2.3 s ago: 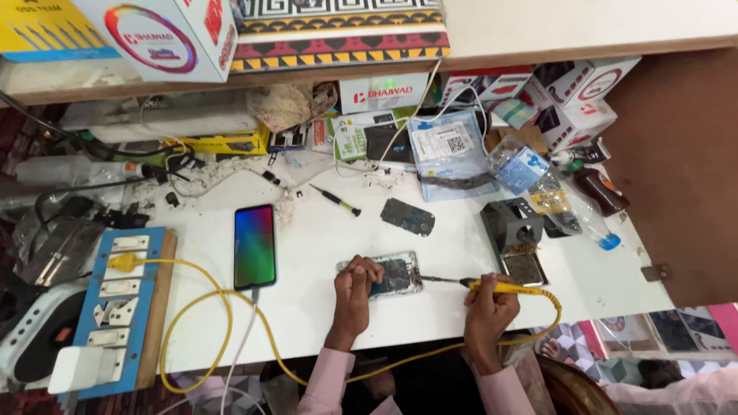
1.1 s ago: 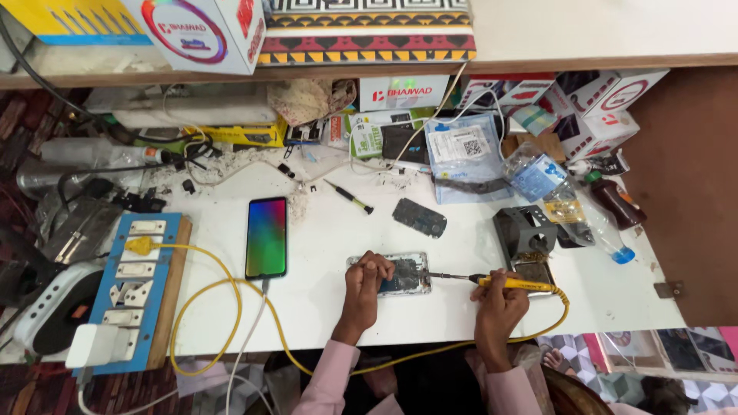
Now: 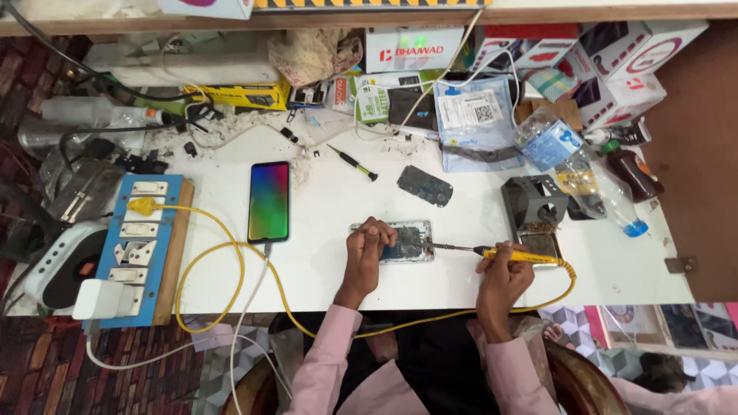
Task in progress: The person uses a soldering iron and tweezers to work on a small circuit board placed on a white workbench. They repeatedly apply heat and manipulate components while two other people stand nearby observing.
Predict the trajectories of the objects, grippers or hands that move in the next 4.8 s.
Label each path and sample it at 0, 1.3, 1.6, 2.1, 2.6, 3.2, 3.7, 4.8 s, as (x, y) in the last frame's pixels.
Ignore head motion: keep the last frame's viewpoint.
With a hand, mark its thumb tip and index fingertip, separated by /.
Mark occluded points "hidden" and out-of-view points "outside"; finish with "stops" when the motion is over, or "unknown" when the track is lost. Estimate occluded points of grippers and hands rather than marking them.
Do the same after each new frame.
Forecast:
opened white phone with exposed circuit board: (393, 242) (393, 242) (393, 242) (403, 243) (403, 248) (413, 262) stops
metal tweezers: (370, 231) (368, 232) (367, 234) (364, 241) (368, 222) (369, 241) (388, 217) (391, 226)
left hand: (373, 225)/(382, 244) (373, 228)/(384, 248) (373, 227)/(383, 246) (356, 233)/(383, 239) (388, 223)/(371, 224) (387, 240)/(375, 240) (386, 209)/(397, 223) (395, 222)/(397, 241)

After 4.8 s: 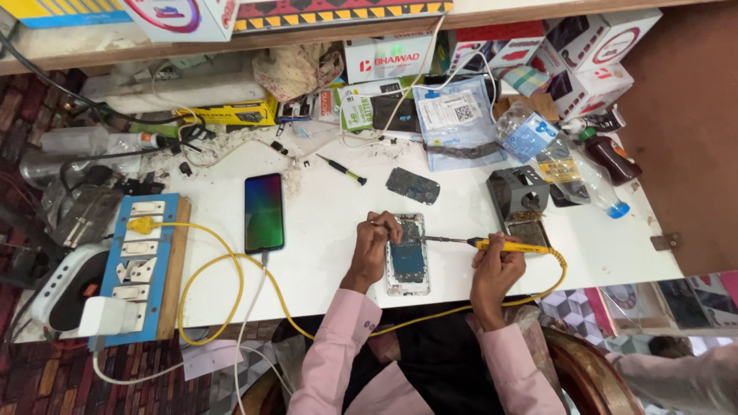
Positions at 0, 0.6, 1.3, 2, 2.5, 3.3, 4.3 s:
metal tweezers: (381, 225) (384, 235) (381, 242) (352, 235) (351, 233) (347, 224) (359, 228)
left hand: (383, 220)/(388, 239) (387, 225)/(392, 239) (382, 232)/(384, 223) (352, 227)/(357, 225) (344, 220)/(357, 224) (342, 217)/(353, 217) (349, 219)/(363, 236)

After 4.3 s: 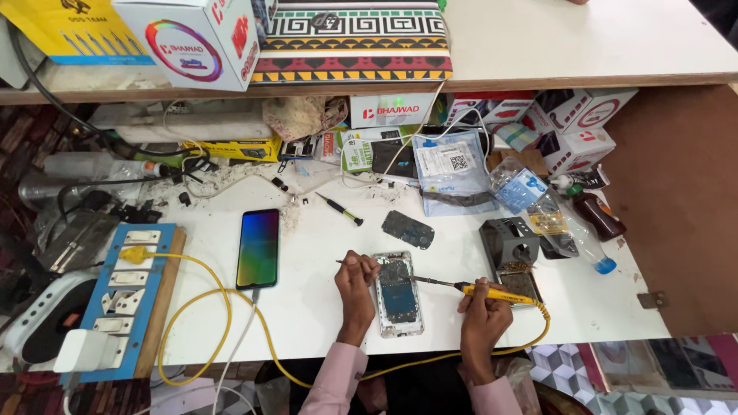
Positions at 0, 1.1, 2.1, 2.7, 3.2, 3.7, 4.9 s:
yellow soldering iron: (475, 289) (473, 286) (468, 291) (479, 291) (471, 297) (455, 315) (483, 294)
left hand: (349, 256)/(361, 273) (366, 257)/(374, 276) (361, 255)/(368, 273) (366, 261)/(374, 279) stops
right hand: (482, 278)/(471, 288) (485, 276)/(476, 282) (466, 282)/(469, 287) (485, 283)/(481, 284) (475, 292)/(474, 291) (455, 309)/(459, 308) (495, 288)/(488, 292)

